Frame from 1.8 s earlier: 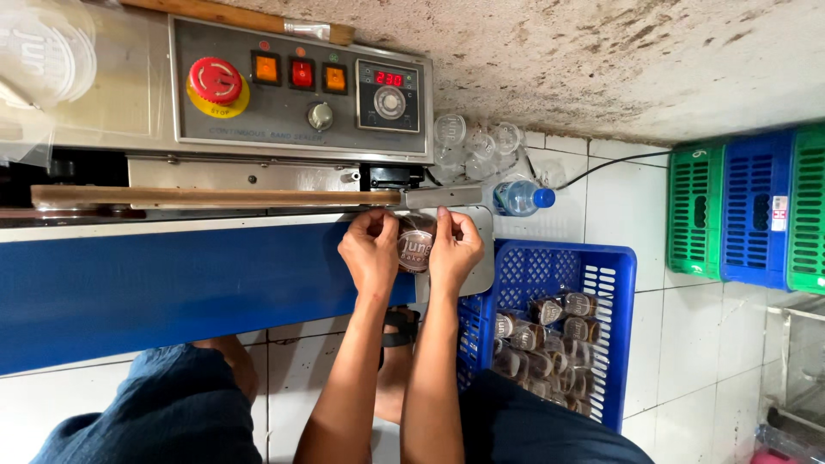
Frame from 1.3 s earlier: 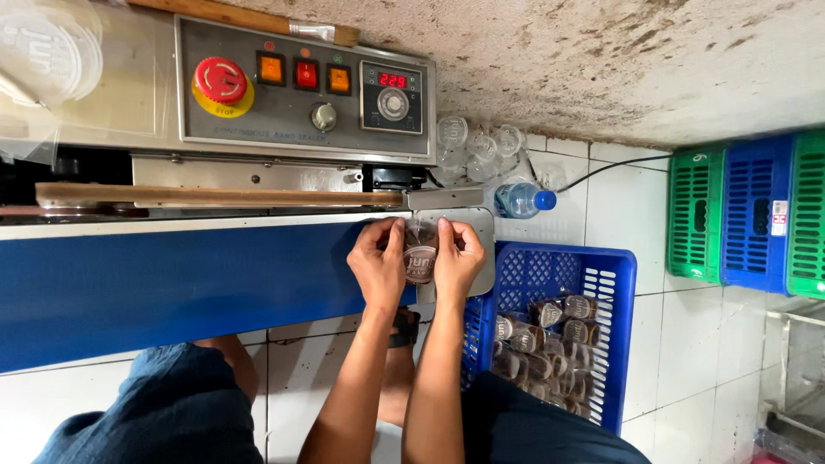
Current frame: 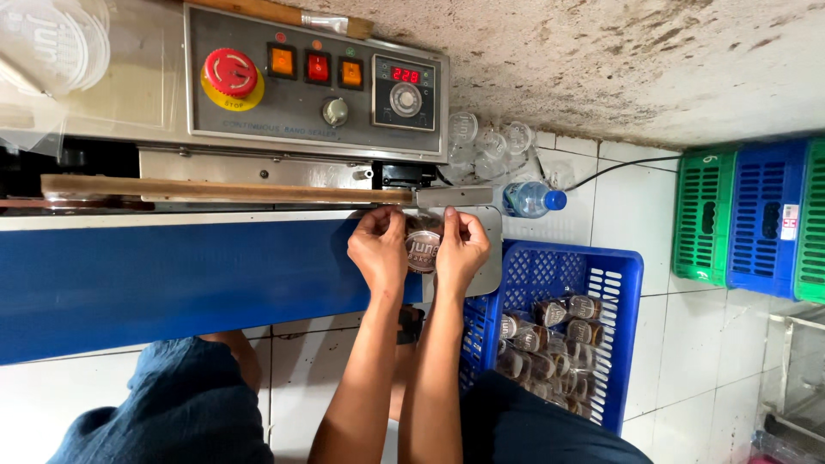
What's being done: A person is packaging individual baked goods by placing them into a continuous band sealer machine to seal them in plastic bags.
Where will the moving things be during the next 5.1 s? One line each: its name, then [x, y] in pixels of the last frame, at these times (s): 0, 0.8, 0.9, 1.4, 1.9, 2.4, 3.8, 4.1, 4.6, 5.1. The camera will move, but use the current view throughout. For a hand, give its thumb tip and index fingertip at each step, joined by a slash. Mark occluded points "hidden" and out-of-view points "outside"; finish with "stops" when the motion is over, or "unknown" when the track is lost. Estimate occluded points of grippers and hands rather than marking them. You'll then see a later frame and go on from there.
pastry in clear Jung Bakery bag: [423, 246] [379, 243] [378, 244] [355, 245] [60, 284] stops
pastry in clear Jung Bakery bag: hidden hidden hidden hidden hidden [475, 404] [421, 287] [416, 278] [397, 276] [386, 283]
left hand: [393, 214]/[397, 212] [348, 212]/[346, 212] [339, 214]/[337, 214] [318, 228]/[316, 266] [397, 263]/[394, 284] [465, 310]/[446, 236] [395, 233]/[405, 238] [394, 231]/[399, 232] [375, 228]/[380, 228] [346, 221]/[349, 222]
right hand: [450, 210]/[448, 217] [420, 196]/[418, 204] [426, 197]/[422, 206] [517, 300]/[544, 321] [525, 315]/[525, 309] [478, 285]/[488, 295] [459, 237]/[450, 240] [455, 228]/[446, 232] [436, 220]/[428, 225] [421, 212]/[421, 227]

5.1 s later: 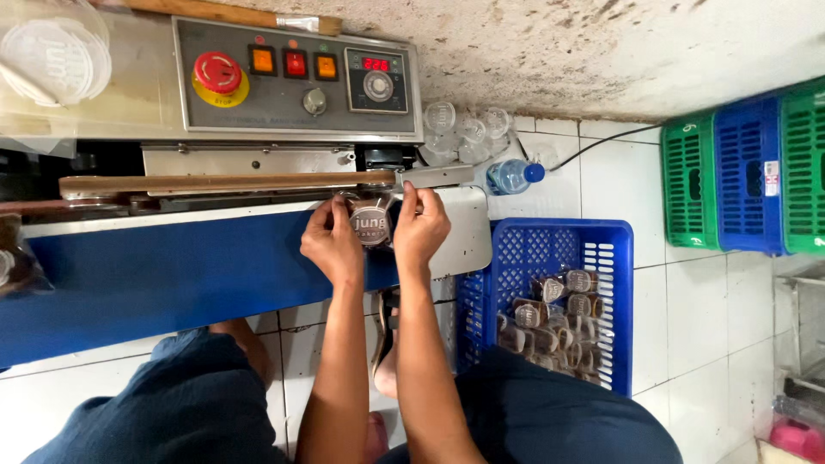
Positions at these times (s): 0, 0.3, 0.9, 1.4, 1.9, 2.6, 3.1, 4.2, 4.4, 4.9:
pastry in clear Jung Bakery bag: [371, 223] [377, 235] [199, 321] [199, 321] [199, 321] [199, 321] [199, 321] [199, 321] hidden hidden
pastry in clear Jung Bakery bag: hidden hidden hidden [504, 355] [402, 314] [412, 243] [406, 223] [358, 238] [52, 299] [52, 299]
left hand: [338, 200]/[342, 200] [323, 198]/[325, 199] [328, 230]/[315, 227] [491, 324]/[490, 247] [403, 237]/[397, 227] [388, 212]/[393, 215] [378, 202]/[386, 206] [324, 205]/[328, 209] [283, 227]/[289, 239] [362, 231]/[370, 244]
right hand: [408, 185]/[409, 200] [537, 232]/[536, 243] [494, 300]/[503, 307] [506, 299]/[492, 265] [429, 229]/[428, 221] [437, 212]/[438, 217] [436, 201]/[437, 205] [430, 189]/[431, 190] [556, 207]/[558, 205] [557, 309]/[558, 306]

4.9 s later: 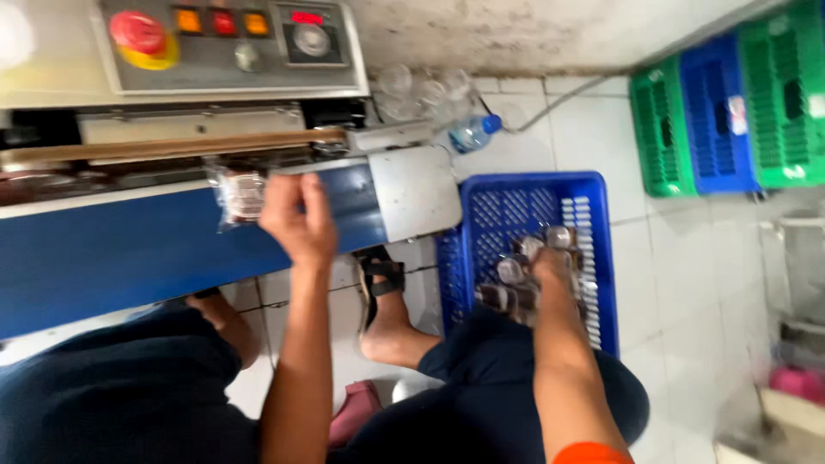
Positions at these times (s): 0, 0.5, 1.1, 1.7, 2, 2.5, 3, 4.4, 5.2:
pastry in clear Jung Bakery bag: hidden [337, 236] [312, 205] [336, 182] [331, 174] [310, 170] [311, 176] outside outside
pastry in clear Jung Bakery bag: hidden hidden hidden hidden hidden hidden hidden [511, 196] [334, 200]
left hand: [305, 175]/[316, 189] [438, 242]/[423, 194] [332, 188]/[333, 173] [334, 166]/[342, 169] [330, 162]/[335, 162] [306, 163]/[310, 164] [275, 168]/[280, 171] [400, 205]/[390, 176] [343, 194]/[331, 169]
right hand: [534, 264]/[535, 261] [437, 227]/[423, 216] [365, 175]/[368, 177] [398, 160]/[394, 171] [392, 154]/[389, 164] [362, 140]/[363, 152] [458, 173]/[452, 182] [515, 163]/[563, 167] [379, 179]/[383, 171]

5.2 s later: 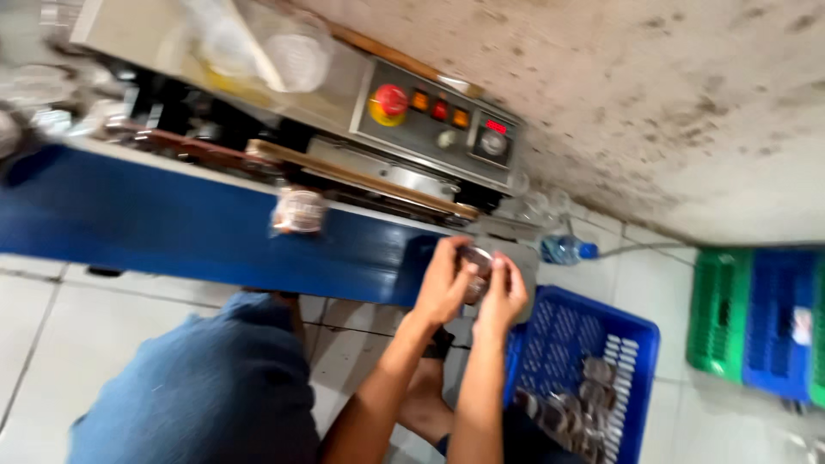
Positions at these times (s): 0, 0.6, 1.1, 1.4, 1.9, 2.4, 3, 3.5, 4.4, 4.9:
pastry in clear Jung Bakery bag: [474, 271] [492, 271] [492, 267] [493, 259] [479, 248] [458, 240] [437, 234] stops
pastry in clear Jung Bakery bag: hidden [611, 362] [611, 362] [611, 362] [611, 362] [611, 362] [611, 362] [617, 375] [695, 282] [498, 279]
left hand: [472, 265]/[467, 239] [476, 255]/[483, 249] [472, 239]/[475, 246] [471, 233]/[474, 239] [455, 225]/[456, 230] [431, 217]/[433, 221] [393, 215]/[390, 222] [473, 235]/[457, 244] [597, 320]/[583, 248] [487, 263]/[491, 247]
right hand: [494, 260]/[499, 254] [501, 260]/[498, 257] [510, 266]/[503, 269] [510, 256]/[504, 260] [498, 237]/[493, 242] [484, 225]/[480, 229] [549, 266]/[542, 266] [607, 375]/[624, 364] [713, 297]/[716, 292] [511, 256]/[507, 254]

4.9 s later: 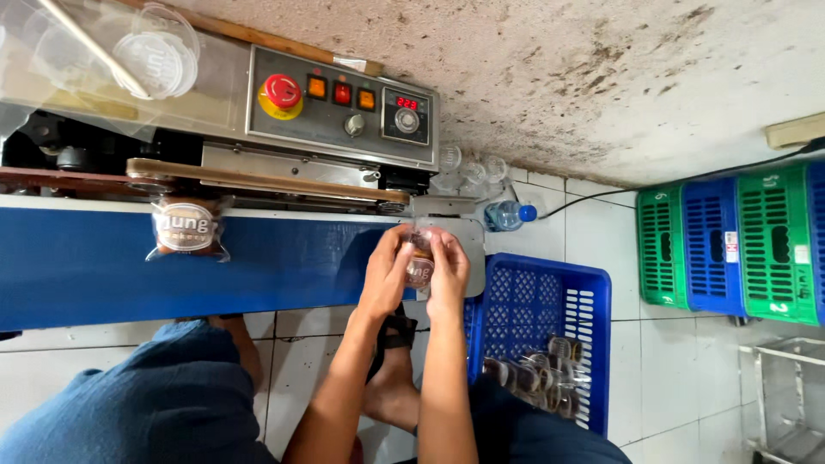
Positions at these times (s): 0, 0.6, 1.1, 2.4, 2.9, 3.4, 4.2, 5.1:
pastry in clear Jung Bakery bag: [418, 262] [422, 255] [418, 248] [165, 231] stops
pastry in clear Jung Bakery bag: hidden hidden hidden [579, 342] [566, 351] [581, 294] [412, 276] [415, 259]
pastry in clear Jung Bakery bag: hidden hidden hidden hidden hidden [570, 336] [439, 310] [439, 286]
left hand: [409, 247]/[414, 229] [399, 224]/[406, 224] [392, 214]/[396, 215] unknown
right hand: [436, 234]/[434, 233] [446, 234]/[443, 235] [440, 219]/[438, 221] [609, 351]/[622, 338] [579, 357]/[581, 359] [598, 308]/[598, 312] [427, 256]/[425, 254] [441, 235]/[439, 245]

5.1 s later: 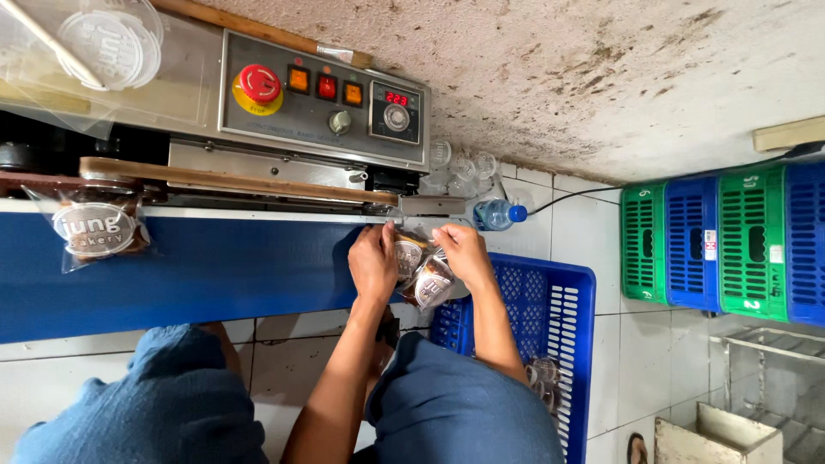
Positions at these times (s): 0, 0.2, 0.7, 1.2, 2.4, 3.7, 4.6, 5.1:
pastry in clear Jung Bakery bag: [407, 255] [413, 251] [405, 244] [379, 239] [20, 281] stops
pastry in clear Jung Bakery bag: [432, 282] [438, 279] [434, 272] [421, 263] [421, 281] [409, 243] [360, 224] [316, 235]
pastry in clear Jung Bakery bag: hidden hidden hidden hidden [471, 304] [433, 281] [435, 266] [442, 257]
left hand: [387, 224]/[391, 240] [394, 223]/[399, 227] [382, 221]/[387, 226] [363, 221]/[366, 225] [422, 264]/[410, 257] [379, 217]/[383, 222] [402, 244]/[385, 229] [431, 254]/[426, 239]
right hand: [434, 230]/[432, 241] [441, 229]/[439, 238] [434, 223]/[433, 232] [415, 211]/[418, 221] [460, 253]/[459, 253] [431, 224]/[431, 237] [436, 223]/[438, 239] [468, 229]/[463, 221]

